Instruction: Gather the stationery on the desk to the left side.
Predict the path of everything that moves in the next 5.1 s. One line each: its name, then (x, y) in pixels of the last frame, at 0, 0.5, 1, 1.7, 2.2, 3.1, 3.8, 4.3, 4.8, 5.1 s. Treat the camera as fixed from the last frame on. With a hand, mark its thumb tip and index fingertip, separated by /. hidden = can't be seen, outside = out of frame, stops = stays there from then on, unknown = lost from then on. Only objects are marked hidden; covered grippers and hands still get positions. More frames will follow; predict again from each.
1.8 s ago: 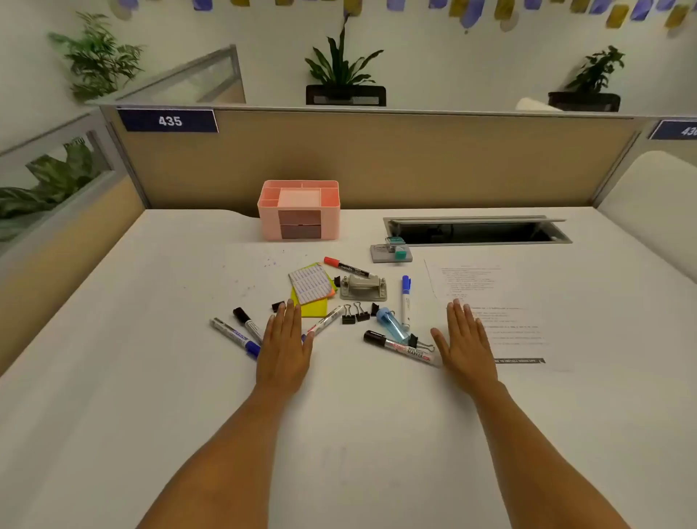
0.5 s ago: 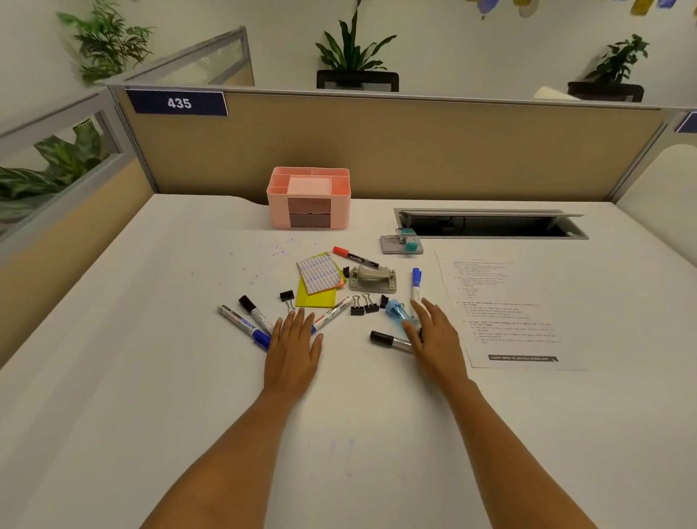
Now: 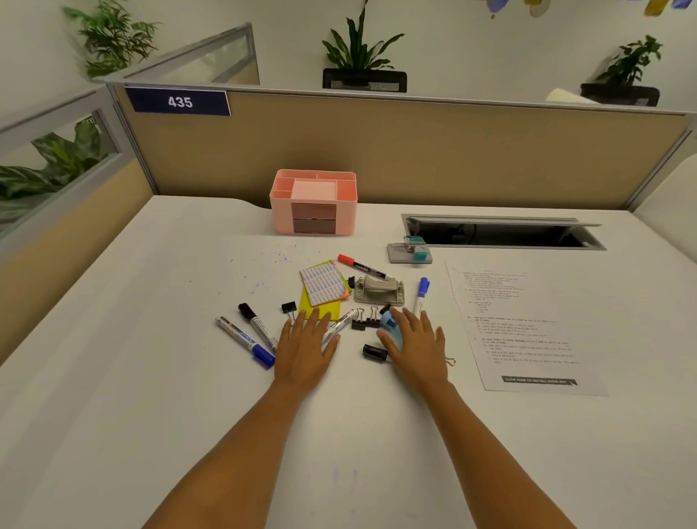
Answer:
red-capped marker: (362, 266) (362, 266) (362, 266) (348, 262) (279, 265) (244, 264) (252, 263) (251, 268) (222, 267) (240, 256)
grey hole punch: (378, 289) (378, 289) (378, 289) (353, 287) (285, 288) (257, 295) (243, 292) (238, 294) (201, 293) (216, 293)
patterned notepad: (323, 282) (299, 281) (267, 281) (266, 278) (227, 277) (200, 277) (200, 277) (194, 277) (165, 271) (166, 271)
yellow-green sticky note pad: (320, 308) (295, 305) (260, 301) (262, 293) (254, 279) (228, 285) (224, 278) (219, 280) (190, 274) (191, 272)
thick grey marker with blue cap: (245, 341) (229, 336) (195, 330) (197, 333) (179, 328) hidden hidden (151, 341) (122, 342) (125, 347)
black-capped marker: (256, 325) (237, 320) (205, 315) (206, 325) (186, 311) (155, 318) (147, 308) (150, 313) (123, 314) (125, 319)
long silver marker with black cap: (381, 354) (337, 352) (273, 362) (288, 371) (288, 371) (249, 367) (210, 376) hidden hidden hidden
white marker with blue cap: (420, 297) (400, 307) (341, 310) (327, 318) (320, 320) (268, 327) (224, 333) (226, 322) (190, 316) (191, 314)
slim white pen: (340, 325) (315, 319) (275, 308) (265, 302) (258, 299) (227, 300) (217, 291) (208, 293) (174, 289) (173, 289)
light blue tube: (391, 326) (344, 332) (266, 338) (287, 348) (249, 336) (227, 319) (202, 320) (178, 322) (171, 321) (167, 320)
black binder clip: hidden (404, 350) (332, 342) (329, 347) (309, 337) (272, 319) (257, 322) (247, 324) (237, 325) (230, 326)
black binder clip: (289, 309) (265, 307) (225, 305) (225, 306) hidden hidden hidden (164, 305) (132, 298) (133, 298)
black binder clip: (351, 281) (329, 278) (298, 275) (298, 275) (282, 277) (246, 274) (246, 273) (235, 275) (225, 277) (220, 279)
black binder clip: (358, 323) (314, 339) hidden hidden (218, 349) (172, 346) stops
black binder clip: (372, 321) (327, 336) hidden hidden (241, 351) (158, 336) stops
black binder clip: (386, 310) (344, 311) hidden hidden hidden hidden hidden hidden hidden hidden
left hand: (336, 336)/(326, 308) (303, 331)/(298, 320) (256, 316)/(254, 313) (283, 301)/(285, 290) (242, 296)/(246, 285) (196, 309)/(196, 306) (212, 301)/(207, 294) (236, 317)/(223, 305) (202, 302)/(193, 304) (203, 300)/(188, 294)
right hand: (381, 332)/(392, 309) (339, 331)/(346, 311) (276, 312)/(278, 310) (350, 274)/(358, 275) (278, 283)/(289, 277) (256, 336)/(267, 312) (242, 286)/(252, 282) (240, 279)/(243, 279) (202, 276)/(206, 277) (230, 278)/(229, 275)

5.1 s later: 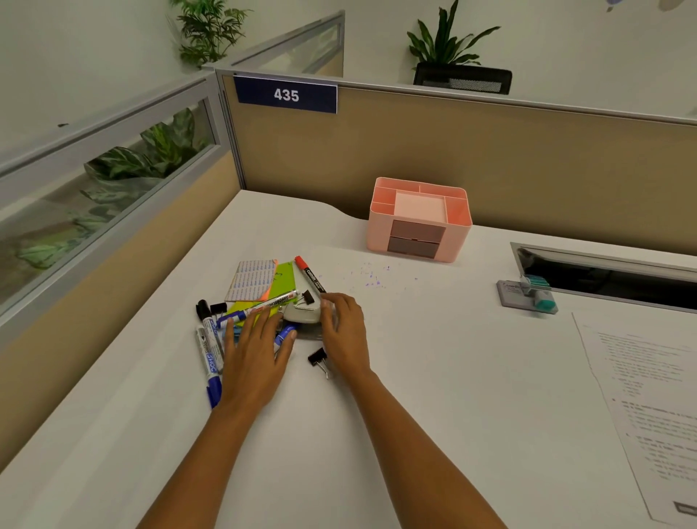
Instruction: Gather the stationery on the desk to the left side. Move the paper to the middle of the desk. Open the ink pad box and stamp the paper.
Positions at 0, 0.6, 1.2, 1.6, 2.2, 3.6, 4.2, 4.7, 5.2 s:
printed paper sheet: (659, 412) (659, 412) (659, 412) (655, 409) (600, 431) (555, 407) (559, 398) stops
teal stamp: (539, 291) (539, 291) (539, 291) (539, 291) (539, 291) (539, 291) (537, 289) (533, 287) (551, 275)
white marker with blue cap: (280, 341) (256, 347) stops
left hand: (296, 330)/(276, 315) (344, 352)/(331, 332) (530, 391)/(517, 374) (610, 429)/(593, 397) (586, 435)/(568, 396) (531, 377)/(515, 348) (517, 310)/(499, 284) (518, 309)/(495, 278) (520, 307)/(498, 277)
right hand: (324, 304)/(321, 298) (463, 333)/(460, 322) (686, 405)/(691, 390) outside (655, 440)/(656, 412) (596, 355)/(596, 338) (533, 295)/(548, 280) (527, 293)/(535, 279) (555, 278)/(560, 273)

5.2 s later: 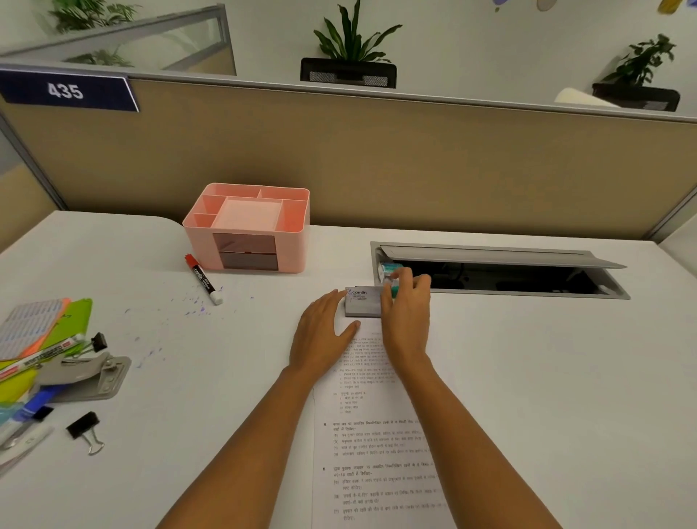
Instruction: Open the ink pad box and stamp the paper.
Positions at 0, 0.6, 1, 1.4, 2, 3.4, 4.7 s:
teal stamp: (391, 277) (402, 322) (398, 322) (400, 321) (396, 318) (390, 283) (375, 284)
left hand: (359, 317)/(340, 285) (364, 317)/(343, 281) (359, 311)/(341, 280) (357, 308)/(343, 281) (358, 305)/(336, 275) (354, 308)/(350, 304) (357, 309)/(351, 307)
right hand: (387, 281)/(394, 274) (376, 300)/(373, 284) (368, 312)/(372, 286) (366, 306)/(372, 285) (367, 300)/(371, 283) (372, 267)/(369, 261) (366, 274)/(374, 264)

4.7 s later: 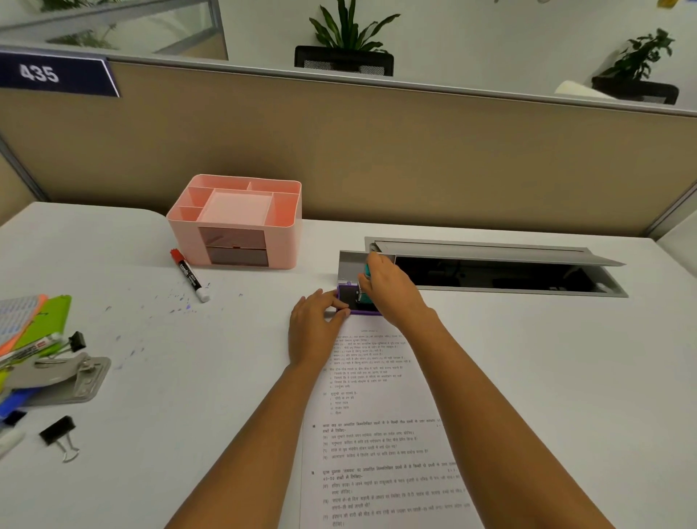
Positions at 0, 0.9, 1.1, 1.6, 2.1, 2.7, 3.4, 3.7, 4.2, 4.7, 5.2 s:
teal stamp: (368, 281) (365, 281) (369, 286) (367, 283) (366, 279) (384, 278) (426, 336) (450, 405) outside outside outside
left hand: (349, 307)/(344, 305) (348, 306)/(340, 301) (347, 307)/(340, 300) (348, 306)/(338, 298) (347, 306)/(338, 298) (348, 307)/(338, 298) (356, 350)/(354, 331) (363, 418)/(361, 387) (399, 509)/(387, 451) (391, 522)/(383, 465) outside/(385, 468)
right hand: (359, 271)/(367, 260) (360, 271)/(367, 260) (359, 284)/(370, 277) (360, 279)/(370, 266) (359, 273)/(368, 259) (385, 262)/(390, 264) (437, 318)/(430, 329) (465, 383)/(465, 395) (517, 512)/outside outside outside

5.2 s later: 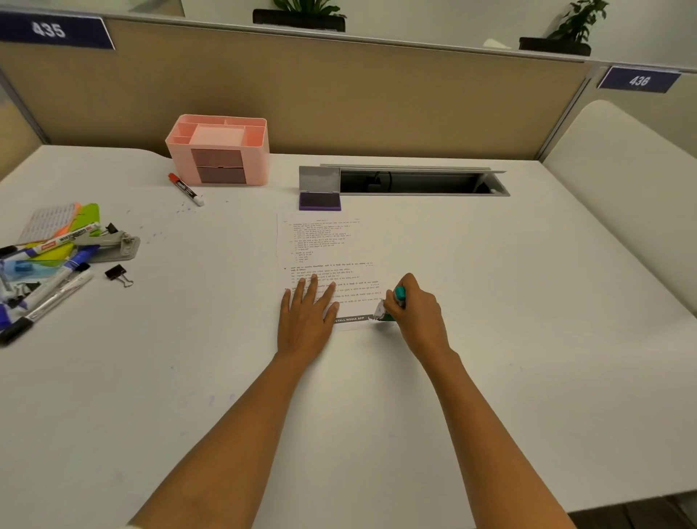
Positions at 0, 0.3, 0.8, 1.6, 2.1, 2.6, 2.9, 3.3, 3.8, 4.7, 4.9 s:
teal stamp: (390, 305) (391, 300) (383, 293) (378, 296) (380, 301) (379, 300) (378, 297) (418, 268) (400, 242) (353, 177) (347, 177)
left hand: (334, 304)/(330, 280) (334, 304)/(330, 281) (335, 302)/(330, 279) (335, 304)/(329, 280) (335, 304)/(329, 279) (335, 303)/(329, 279) (335, 304)/(330, 279) (335, 304)/(330, 280) (339, 299)/(328, 277) (316, 215)/(306, 201) (312, 206)/(300, 191)
right hand: (389, 291)/(401, 298) (390, 287)/(403, 292) (381, 279)/(392, 281) (378, 282)/(385, 282) (380, 291)/(389, 292) (381, 289)/(390, 289) (380, 284)/(388, 283) (427, 264)/(425, 269) (412, 233)/(406, 243) (348, 160)/(354, 156) (340, 160)/(345, 154)

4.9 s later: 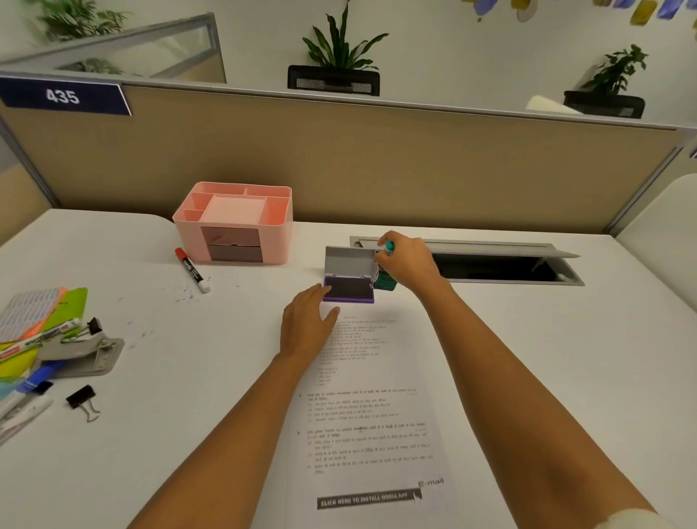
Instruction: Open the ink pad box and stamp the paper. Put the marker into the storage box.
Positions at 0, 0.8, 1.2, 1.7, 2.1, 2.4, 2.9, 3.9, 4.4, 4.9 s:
teal stamp: (386, 269) (373, 277) (376, 285) (375, 265) (359, 269) (356, 275) (355, 282) (353, 280) (359, 281) (359, 281)
left hand: (341, 305)/(326, 282) (336, 301)/(325, 280) (335, 299)/(323, 276) (337, 300)/(322, 276) (332, 299)/(324, 279) (334, 300)/(324, 279) (332, 299)/(323, 279) (319, 296)/(311, 282) (225, 300)/(233, 291) (81, 301)/(95, 287)
right hand: (378, 250)/(384, 240) (362, 259)/(365, 242) (365, 265)/(366, 250) (380, 252)/(382, 256) (360, 268)/(363, 262) (354, 272)/(362, 268) (350, 288)/(360, 275) (342, 284)/(355, 274) (295, 275)/(306, 268) (185, 277)/(197, 264)

